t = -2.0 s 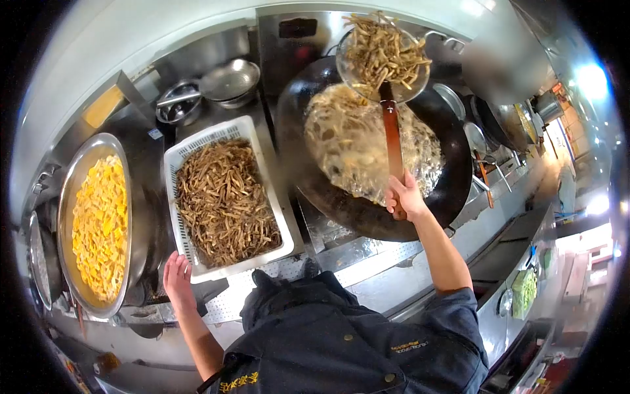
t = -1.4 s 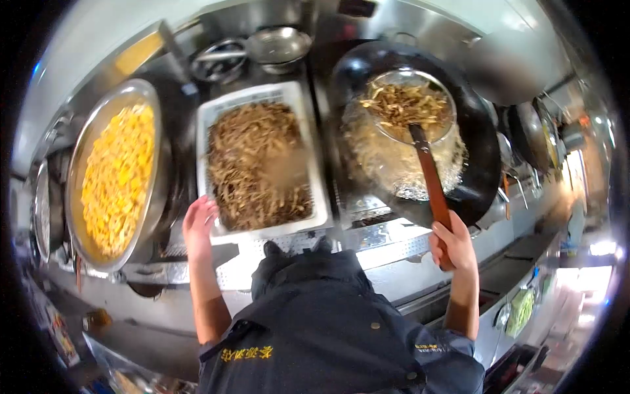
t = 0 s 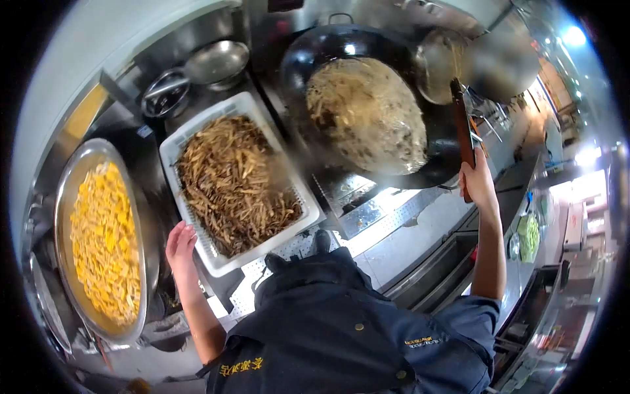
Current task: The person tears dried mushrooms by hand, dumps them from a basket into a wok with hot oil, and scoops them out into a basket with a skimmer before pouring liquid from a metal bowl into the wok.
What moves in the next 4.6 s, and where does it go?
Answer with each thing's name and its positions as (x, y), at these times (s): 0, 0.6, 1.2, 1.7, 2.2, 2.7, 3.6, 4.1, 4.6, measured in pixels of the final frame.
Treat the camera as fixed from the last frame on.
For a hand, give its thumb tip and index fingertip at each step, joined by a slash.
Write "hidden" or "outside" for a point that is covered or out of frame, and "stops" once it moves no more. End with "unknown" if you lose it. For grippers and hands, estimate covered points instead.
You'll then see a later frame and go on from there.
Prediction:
wire skimmer with wooden handle: (454, 87) (425, 134) (394, 94) (416, 98) (407, 82) (409, 108) (388, 106) (377, 80) (373, 97)
left hand: (183, 231)/(183, 222) (210, 199)/(209, 191) (215, 220)/(212, 213) (227, 228)/(221, 220) (226, 249)/(219, 241) (223, 248)/(216, 242) (222, 255)/(216, 248) (216, 266)/(210, 259) (223, 252)/(218, 246)
right hand: (465, 165)/(468, 151) (465, 176)/(462, 180) (426, 133)/(419, 130) (440, 135)/(434, 135) (434, 123)/(430, 121) (435, 136)/(432, 137) (426, 153)/(422, 150) (399, 116)/(396, 118) (405, 153)/(402, 148)

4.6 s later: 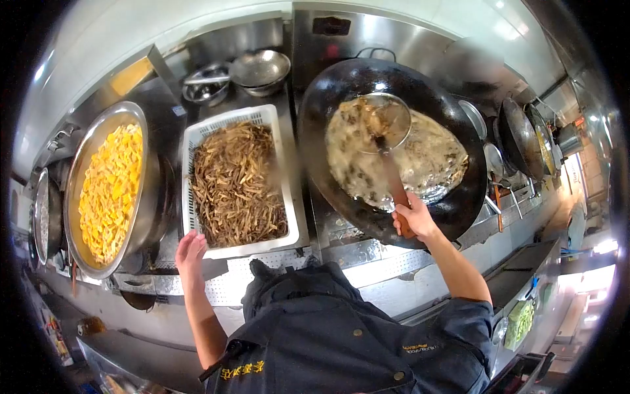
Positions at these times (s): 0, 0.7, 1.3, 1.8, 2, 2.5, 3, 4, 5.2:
wire skimmer with wooden handle: (381, 141) (373, 142) (429, 135) (381, 135) (365, 135) (364, 139) (480, 158) (360, 172) (260, 191)
left hand: (195, 238)/(194, 232) (203, 231)/(202, 222) (196, 246)/(196, 237) (205, 240)/(204, 233) (205, 240)/(204, 233) (210, 230)/(209, 223) (240, 213)/(240, 204) (206, 207)/(208, 199) (176, 225)/(177, 219)
right hand: (398, 206)/(397, 200) (402, 182)/(399, 184) (421, 178)/(421, 175) (397, 199)/(396, 191) (390, 210)/(387, 199) (397, 230)/(395, 219) (494, 238)/(496, 221) (387, 285)/(387, 264) (270, 336)/(282, 292)

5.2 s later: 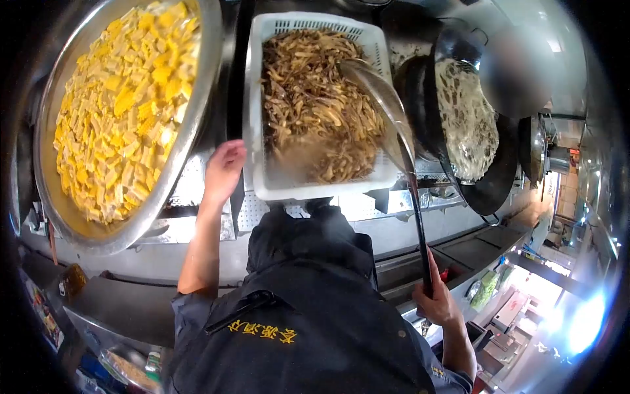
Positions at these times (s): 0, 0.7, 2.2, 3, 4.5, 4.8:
wire skimmer with wooden handle: (396, 133) (394, 123) (368, 94) (346, 101) stops
left hand: (245, 153)/(243, 144) (282, 149)/(283, 137) (283, 130)/(281, 119) outside outside/(350, 5) outside
right hand: (420, 294)/(428, 251) (432, 281)/(433, 237) (422, 202)/(432, 169) (407, 222)/(426, 204) (395, 235)/(410, 218) (402, 229)/(411, 213)

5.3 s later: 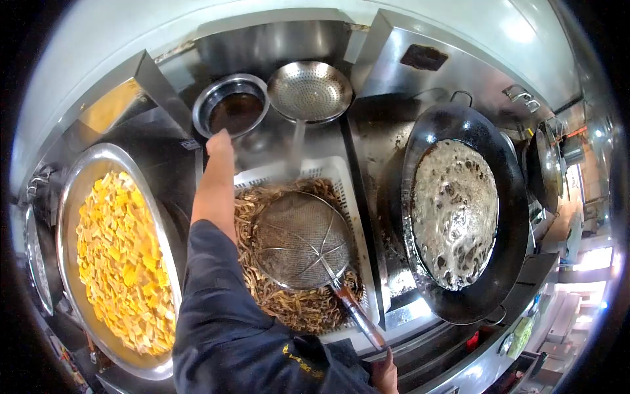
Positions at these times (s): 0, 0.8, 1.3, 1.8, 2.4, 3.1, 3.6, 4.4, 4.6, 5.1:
wire skimmer with wooden handle: (317, 256) (317, 256) (313, 264) (297, 241) (366, 259) (462, 263) (455, 268) (464, 267) stops
small steel bowl: (231, 107) (216, 114) (302, 83) (432, 162) (463, 159) (472, 186) (473, 205) (520, 221) (529, 216) (431, 149)
left hand: (223, 130)/(226, 136) (193, 143)/(195, 152) (265, 159)/(263, 162) (415, 221)/(405, 220) (455, 188)/(431, 176) (500, 181)/(485, 167) (512, 202)/(505, 192) (549, 231)/(564, 227) (557, 235)/(563, 239) (437, 150)/(413, 138)
right hand: (378, 363)/(395, 346) (389, 355)/(397, 339) (409, 355)/(412, 342) (378, 331)/(382, 313) (435, 378)/(428, 364) (474, 379)/(472, 355) (468, 376)/(468, 355) (476, 381)/(475, 359) stops

